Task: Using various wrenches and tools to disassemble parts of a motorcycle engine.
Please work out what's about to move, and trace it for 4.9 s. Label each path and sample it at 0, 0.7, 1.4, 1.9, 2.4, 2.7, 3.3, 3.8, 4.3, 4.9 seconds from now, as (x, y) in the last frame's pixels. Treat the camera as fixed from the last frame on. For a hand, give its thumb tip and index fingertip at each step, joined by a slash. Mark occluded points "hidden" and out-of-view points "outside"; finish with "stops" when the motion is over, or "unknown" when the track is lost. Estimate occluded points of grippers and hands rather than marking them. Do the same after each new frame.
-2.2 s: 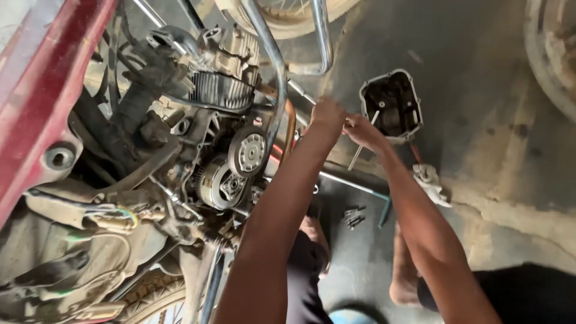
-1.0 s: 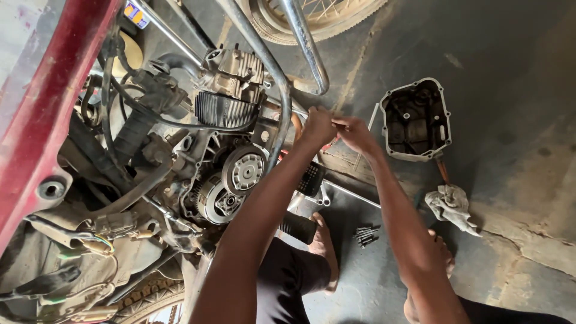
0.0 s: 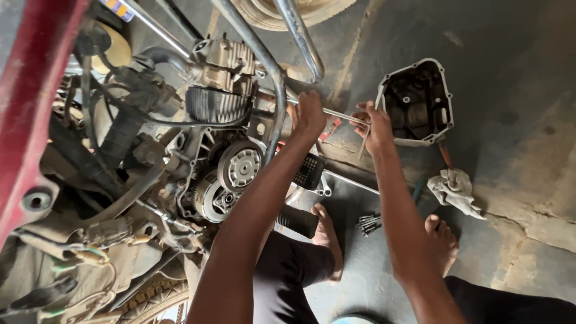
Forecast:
steel T-handle socket wrench: (322, 110) (322, 109) (325, 105) (323, 110) (330, 109) (329, 112) (328, 110) (329, 106) (328, 112) (332, 122)
left hand: (321, 105)/(316, 100) (320, 111)/(317, 102) (325, 105)/(320, 97) (404, 94)/(367, 97) (403, 84)/(397, 92) (419, 90)/(406, 104) (413, 99)/(406, 111) (409, 124)/(404, 136) (356, 143)/(369, 136) (349, 150)/(373, 136)
right hand: (371, 101)/(360, 105) (364, 101)/(357, 115) (367, 107)/(360, 120) (368, 119)/(364, 122) (362, 118)/(359, 121) (355, 117)/(353, 119) (352, 128)/(344, 128) (361, 118)/(361, 107) (368, 130)/(359, 110) (368, 122)/(366, 116)

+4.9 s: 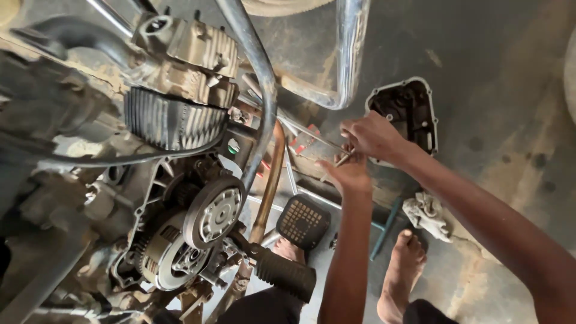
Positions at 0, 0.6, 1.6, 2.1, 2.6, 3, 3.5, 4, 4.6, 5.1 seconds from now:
steel T-handle socket wrench: (304, 131) (291, 122) (287, 118) (282, 117) (275, 113) (274, 114) (269, 114) (269, 117) (266, 117) (271, 122)
left hand: (318, 159)/(341, 145) (332, 124)/(343, 121) (327, 131)/(344, 120) (329, 134)/(323, 125) (320, 127)/(320, 121) (311, 125)/(304, 121) (308, 129)/(309, 127) (308, 129)/(303, 134) (310, 128)/(291, 114) (300, 129)/(293, 124)
right hand: (347, 137)/(345, 130) (313, 139)/(311, 134) (309, 133)/(308, 131) (306, 132)/(311, 126) (292, 127)/(282, 111) (286, 130)/(287, 120) (280, 128)/(278, 114) (271, 128)/(288, 121) (274, 129)/(279, 121) (262, 134)/(264, 123)

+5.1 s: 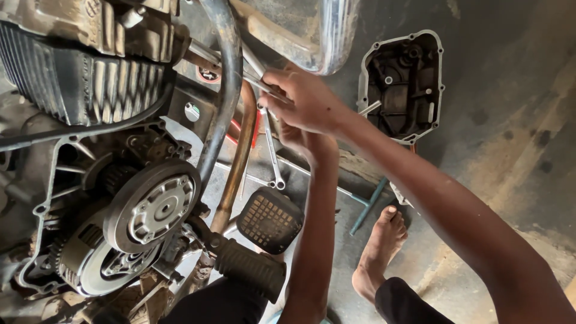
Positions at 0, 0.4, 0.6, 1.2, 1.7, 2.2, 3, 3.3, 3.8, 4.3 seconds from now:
steel T-handle socket wrench: (272, 91) (278, 84) (283, 88) (336, 129) (340, 163) (323, 165) (315, 145) (287, 116) (246, 94) (250, 94)
left hand: (305, 101)/(296, 94) (304, 95)/(293, 88) (310, 96)/(298, 91) (286, 118)/(297, 99) (268, 102)/(271, 103) (229, 113)/(225, 107) (260, 133)/(257, 127) (312, 145)/(309, 124) (282, 117)/(279, 110) (279, 105)/(276, 97)
right hand: (262, 105)/(265, 92) (271, 91)/(273, 74) (275, 92)/(279, 76) (325, 123)/(328, 129) (319, 151)/(330, 162) (306, 161)/(315, 167) (303, 139)/(305, 147) (276, 116)/(275, 122) (250, 106)/(237, 89) (258, 97)/(246, 75)

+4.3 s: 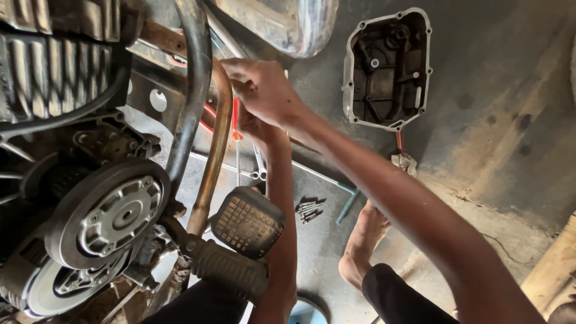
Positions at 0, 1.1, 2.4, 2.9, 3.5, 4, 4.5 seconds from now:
steel T-handle socket wrench: (225, 81) (220, 90) (226, 96) (216, 95) (226, 96) (225, 94) (220, 100)
left hand: (259, 91)/(254, 83) (233, 91)/(246, 73) (236, 88)/(233, 95) (230, 92)/(227, 93) (227, 95)/(223, 96) (222, 85)/(220, 81) (225, 86)/(229, 94)
right hand: (234, 84)/(219, 60) (306, 79)/(301, 68) (279, 91)/(275, 91) (268, 60)/(266, 47) (251, 113)/(246, 111) (249, 113)/(251, 92) (238, 105)/(242, 97)

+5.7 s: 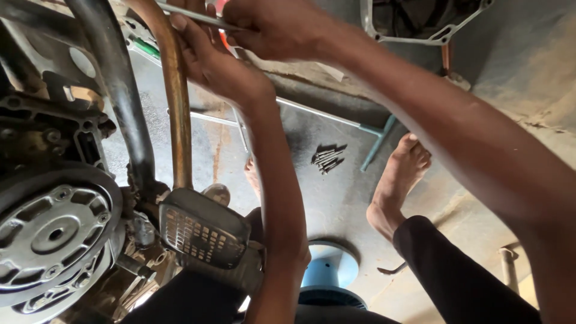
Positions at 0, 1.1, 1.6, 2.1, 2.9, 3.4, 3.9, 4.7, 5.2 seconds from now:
steel T-handle socket wrench: (212, 21) (311, 100) (331, 75) (352, 53) (326, 59) (336, 63) (354, 60) (321, 81) (243, 304)
long chrome ring spanner: hidden (240, 64) (240, 64) (240, 64) (240, 64) (240, 64) (240, 64) (228, 76) (324, 128)
left hand: (175, 29)/(189, 1) (212, 46)/(225, 28) (214, 37)/(218, 23) (248, 15)/(237, 11) (212, 68)/(198, 69) (293, 88)/(276, 88) (298, 88)/(278, 88) (259, 92)/(251, 93) (354, 152)/(362, 147)
right hand: (231, 37)/(235, 36) (291, 102)/(305, 116) (311, 79)/(323, 89) (328, 46)/(335, 62) (312, 64)/(323, 66) (348, 79)/(347, 62) (376, 73)/(370, 47) (325, 82)/(331, 55) (372, 17)/(372, 25)

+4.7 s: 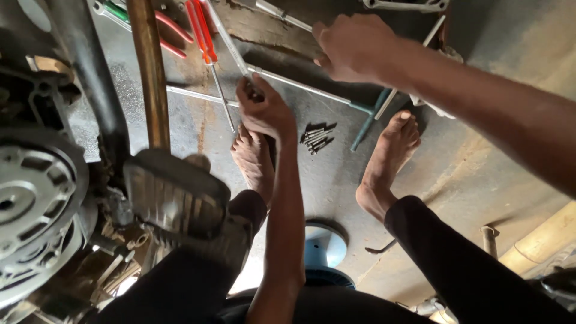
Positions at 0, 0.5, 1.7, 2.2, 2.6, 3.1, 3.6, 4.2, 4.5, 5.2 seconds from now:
steel T-handle socket wrench: (333, 40) outside stops
long chrome ring spanner: (229, 45) (331, 97) hidden hidden hidden hidden hidden hidden hidden hidden
left hand: (254, 76)/(246, 77) (356, 129)/(363, 126) outside outside outside outside outside outside outside outside
right hand: (323, 64)/(329, 36) outside/(370, 4) unknown

